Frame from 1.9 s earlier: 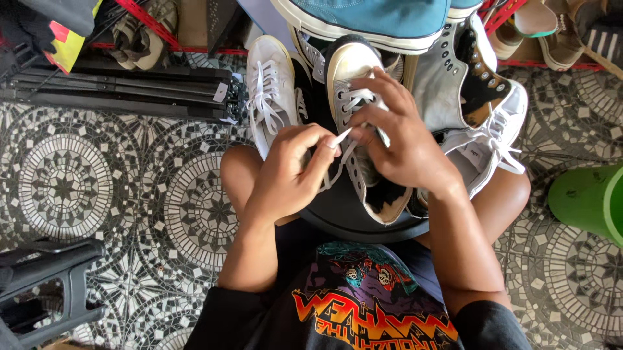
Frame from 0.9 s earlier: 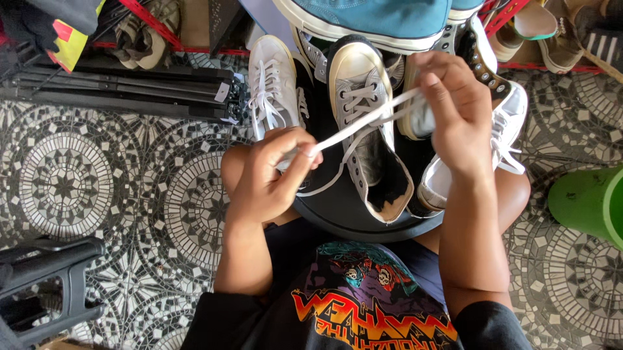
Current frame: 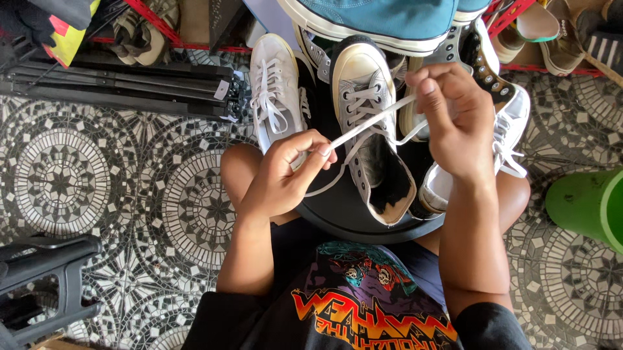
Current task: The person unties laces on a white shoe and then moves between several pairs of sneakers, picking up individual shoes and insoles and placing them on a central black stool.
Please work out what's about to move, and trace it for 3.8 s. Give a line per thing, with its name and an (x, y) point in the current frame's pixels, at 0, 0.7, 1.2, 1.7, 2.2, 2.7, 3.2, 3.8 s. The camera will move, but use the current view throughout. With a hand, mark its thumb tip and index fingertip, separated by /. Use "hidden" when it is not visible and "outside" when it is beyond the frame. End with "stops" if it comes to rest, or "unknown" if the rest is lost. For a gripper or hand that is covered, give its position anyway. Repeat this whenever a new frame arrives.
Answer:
left hand: (328, 149)/(332, 163) (349, 130)/(347, 118) (345, 135)/(341, 131) (348, 138)/(344, 129) (346, 137)/(350, 132) (364, 144)/(363, 113) (352, 147)/(358, 119) (355, 141)/(334, 154)
right hand: (426, 81)/(417, 112) (352, 129)/(350, 126) (359, 125)/(355, 113) (366, 142)/(366, 134) (364, 140)/(366, 137) (368, 146)/(369, 139) (432, 128)/(425, 131) (399, 140)/(406, 126)

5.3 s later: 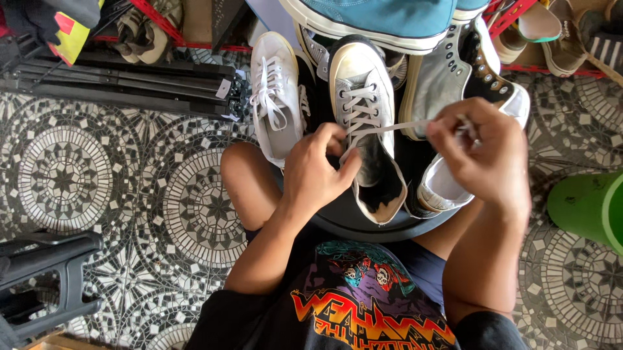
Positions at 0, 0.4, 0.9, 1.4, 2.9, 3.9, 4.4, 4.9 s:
left hand: (357, 150)/(344, 140) (351, 147)/(342, 157) (339, 137)/(340, 143) (388, 147)/(390, 122) (376, 140)/(355, 101) (375, 148)/(374, 144) (360, 178)/(363, 181) (369, 150)/(371, 135)
right hand: (430, 124)/(440, 129) (385, 132)/(393, 103) (399, 132)/(395, 137) (437, 138)/(432, 151) (407, 141)/(419, 141) (381, 164)/(388, 145) (390, 148)/(392, 127) (383, 151)/(398, 113)

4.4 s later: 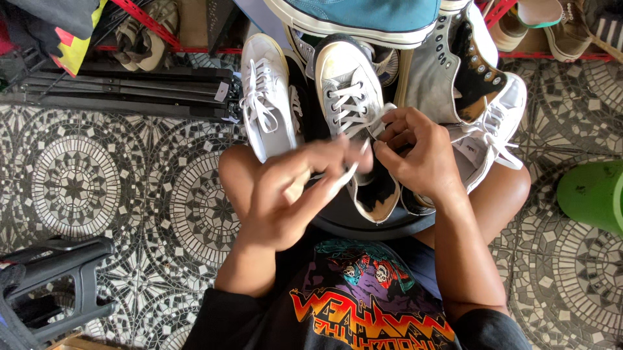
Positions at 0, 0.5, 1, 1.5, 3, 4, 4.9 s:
white low-top sneaker with black toe trim: (356, 126) (357, 129) (355, 126) (352, 128) (370, 103) stops
white shoelace: (354, 119) (354, 116) (352, 119) (348, 127) (370, 100) (360, 127) (365, 113)
left hand: (338, 181)/(341, 184) (357, 150)/(359, 134) (358, 180)/(355, 183) (369, 193)/(332, 176) (351, 129)/(343, 115) (283, 178)/(291, 200) (355, 133)/(361, 150)
right hand: (380, 147)/(382, 125) (373, 150)/(386, 111) (380, 144)/(388, 109) (362, 160)/(373, 140) (387, 137)/(397, 131) (393, 117)/(385, 109) (361, 129)/(362, 127)

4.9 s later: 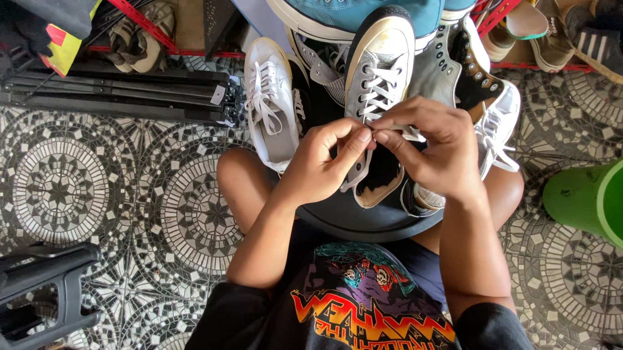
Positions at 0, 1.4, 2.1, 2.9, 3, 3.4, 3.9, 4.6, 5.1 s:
left hand: (367, 134)/(372, 151) (356, 146)/(356, 120) (353, 146)/(353, 115) (353, 146)/(348, 141) (354, 142)/(345, 145) (356, 142)/(340, 132) (355, 141)/(347, 117) (388, 173)/(374, 161) (363, 158)/(351, 148)
right hand: (373, 130)/(375, 128) (378, 124)/(374, 120) (363, 131)/(359, 131) (412, 153)/(435, 148) (384, 143)/(400, 121) (390, 142)/(396, 144) (436, 165)/(442, 165) (407, 164)/(403, 154) (411, 161)/(403, 171)

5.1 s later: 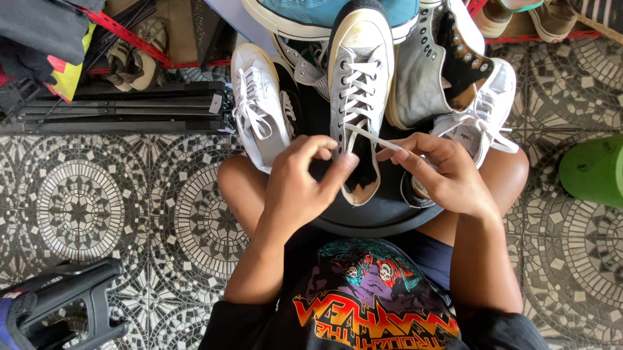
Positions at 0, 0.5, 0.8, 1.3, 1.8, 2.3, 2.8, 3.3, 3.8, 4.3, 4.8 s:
white shoelace: (358, 115) (362, 119) (364, 119) (368, 120) (372, 106) (367, 102) (360, 100) (359, 102) (359, 111) (354, 121) (360, 115)
left hand: (347, 157)/(335, 148) (322, 148)/(314, 161) (337, 139)/(337, 115) (356, 118)/(363, 110) (378, 145)/(370, 128) (373, 148)/(367, 138) (363, 145)/(364, 133) (364, 144)/(364, 138) (345, 143)/(349, 141) (311, 144)/(307, 145) (348, 143)/(342, 122)
right hand: (398, 154)/(391, 165) (434, 160)/(425, 158) (419, 177)/(408, 173) (427, 182)/(410, 178) (438, 152)/(432, 147) (406, 143)/(409, 133) (391, 137)/(389, 131) (377, 151)/(375, 133) (374, 157)/(381, 133) (375, 150)/(379, 132) (376, 150)/(379, 130)

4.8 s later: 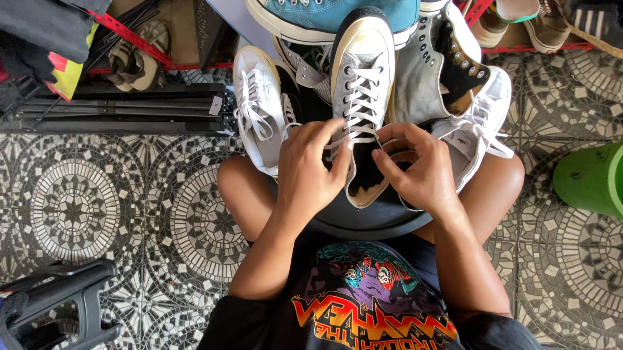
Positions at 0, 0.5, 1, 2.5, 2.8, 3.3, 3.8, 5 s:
white shoelace: (360, 117) (358, 118) (356, 124) (367, 119) (366, 120) (363, 102) (363, 102) (360, 131)
left hand: (348, 143)/(343, 123) (341, 135)/(343, 144) (297, 154)/(308, 167) (360, 164)/(351, 162) (371, 179)/(356, 147) (368, 174)/(362, 159) (365, 174)/(357, 160) (348, 174)/(327, 154)
right hand: (375, 151)/(379, 132) (370, 142)/(379, 118) (393, 107)/(389, 107) (366, 125)/(366, 122) (367, 134)/(362, 128) (358, 132)/(355, 138) (365, 145)/(345, 139) (440, 183)/(428, 185)

